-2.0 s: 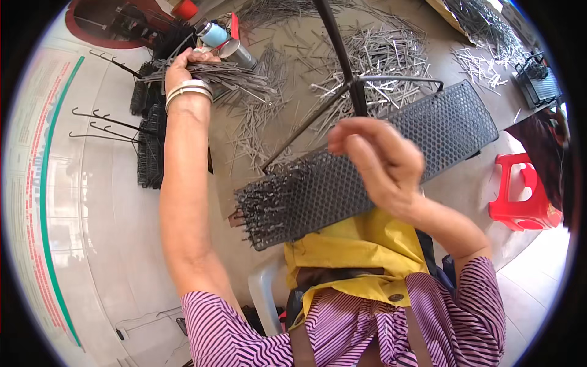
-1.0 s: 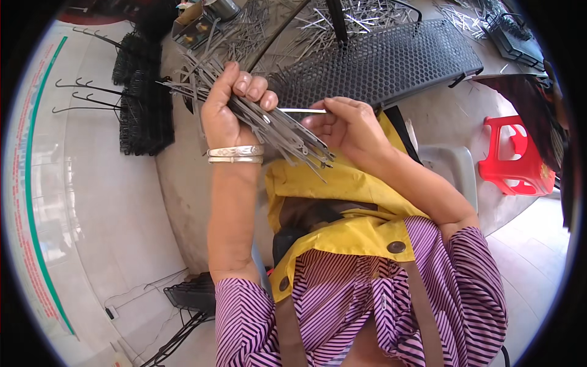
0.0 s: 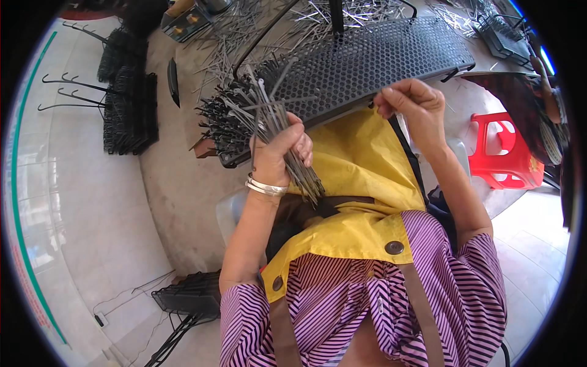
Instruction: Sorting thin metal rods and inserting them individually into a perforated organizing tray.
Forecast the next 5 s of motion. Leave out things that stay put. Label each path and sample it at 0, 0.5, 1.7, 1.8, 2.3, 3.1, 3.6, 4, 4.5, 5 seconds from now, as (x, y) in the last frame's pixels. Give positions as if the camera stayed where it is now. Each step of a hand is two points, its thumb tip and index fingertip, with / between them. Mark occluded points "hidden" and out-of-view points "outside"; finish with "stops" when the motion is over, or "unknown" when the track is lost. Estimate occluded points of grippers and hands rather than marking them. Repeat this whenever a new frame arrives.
bundle of thin metal rods: (283, 139) (309, 145) stops
thin metal rod: (353, 109) (318, 48) (295, 55) hidden hidden hidden hidden hidden hidden hidden
thin metal rod: hidden (319, 94) (329, 99) (329, 98) (314, 100) (277, 60) (272, 69) hidden hidden hidden
left hand: (297, 126)/(296, 122) (327, 139)/(325, 135) (333, 144)/(334, 141) (334, 145)/(335, 141) (327, 147)/(327, 142) (326, 150)/(326, 145) (327, 146)/(327, 141) (327, 144)/(327, 140) (330, 145)/(328, 142) (331, 147)/(330, 144)
right hand: (388, 92)/(385, 94) (340, 30)/(338, 30) (294, 39)/(294, 39) (284, 53)/(288, 47) (327, 76)/(323, 82) (287, 49)/(281, 45) (281, 62)/(281, 57) (276, 59)/(275, 55) (303, 103)/(296, 87) (323, 109)/(300, 90)

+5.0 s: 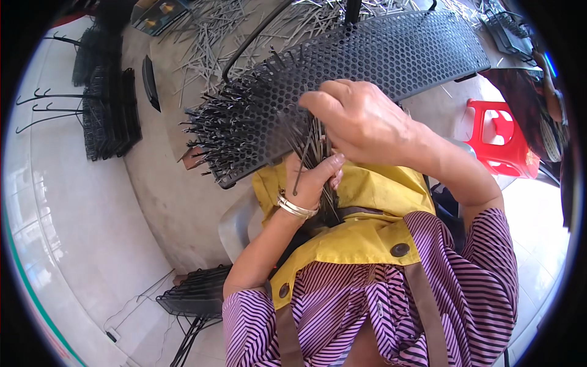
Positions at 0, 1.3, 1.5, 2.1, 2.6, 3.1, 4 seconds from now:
thin metal rod: hidden (306, 104) (305, 103) (305, 106) (311, 111) (332, 61) (302, 47)
right hand: (335, 120)/(310, 99) (301, 54)/(279, 44) (298, 53)/(284, 45) (312, 75)/(304, 57) (314, 91)/(311, 85) (356, 19)/(356, 14) (317, 39)/(315, 35)

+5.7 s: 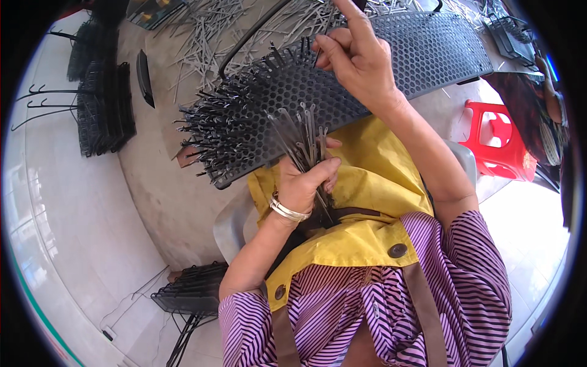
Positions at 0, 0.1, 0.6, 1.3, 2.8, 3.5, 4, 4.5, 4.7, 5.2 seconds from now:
thin metal rod: (318, 55) (314, 56) (309, 48) (303, 53) hidden hidden hidden hidden hidden hidden
thin metal rod: hidden hidden hidden hidden (317, 40) (303, 54) (286, 50) (279, 57) (278, 55) hidden
right hand: (332, 28)/outside (328, 31)/outside (336, 30)/(342, 12) (314, 44)/(305, 36) (343, 13)/(345, 22) (330, 44)/(331, 39) (299, 40)/(301, 32) (300, 54)/(304, 45) (299, 50)/(305, 44) (301, 96)/(303, 87)

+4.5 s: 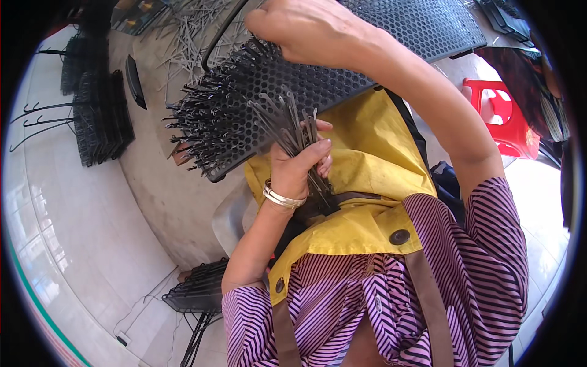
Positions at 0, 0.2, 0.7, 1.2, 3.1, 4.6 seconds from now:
thin metal rod: hidden hidden hidden (313, 85) (259, 51) hidden
right hand: (281, 39)/(284, 30) (279, 35)/(284, 28) (286, 80)/(288, 72) (319, 44)/(315, 37) (271, 43)/(270, 40) (290, 22)/(289, 20)

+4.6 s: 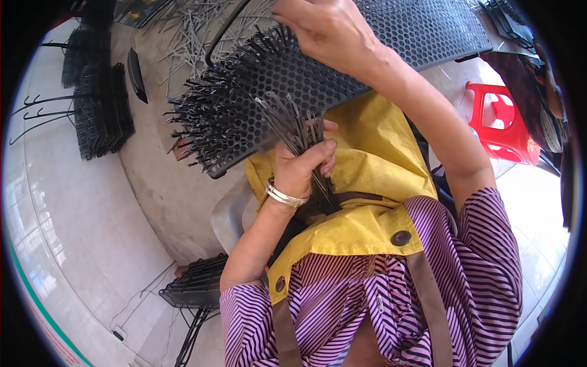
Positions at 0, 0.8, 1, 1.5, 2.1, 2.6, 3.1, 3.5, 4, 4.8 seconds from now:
few thin metal rods: hidden (302, 103) (304, 114) (316, 64) (316, 23) (314, 18) (308, 26) (285, 32) (284, 38) hidden
right hand: (295, 19)/(294, 17) (303, 72)/(304, 72) (298, 91)/(301, 85) (332, 15)/(334, 24) outside outside outside/(330, 3) (289, 16)/(299, 13) (297, 35)/(307, 33) (311, 77)/(309, 78)

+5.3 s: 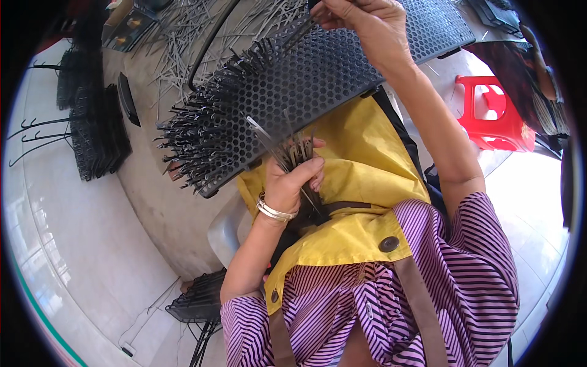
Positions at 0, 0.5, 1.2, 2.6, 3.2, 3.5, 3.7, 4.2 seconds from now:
thin metal rod: hidden hidden hidden (273, 138) (286, 43) (276, 41) (266, 43) (259, 53)
left hand: (319, 160)/(319, 144) (318, 160)/(318, 144) (317, 158)/(319, 143) (329, 164)/(331, 147) (324, 160)/(325, 144) stops
right hand: outside/(329, 2) (323, 0)/outside (318, 3)/(311, 6) (271, 127)/(268, 116) (303, 3)/(303, 1) (284, 17)/(286, 4) (270, 24)/(263, 15) (276, 43)/(276, 38)

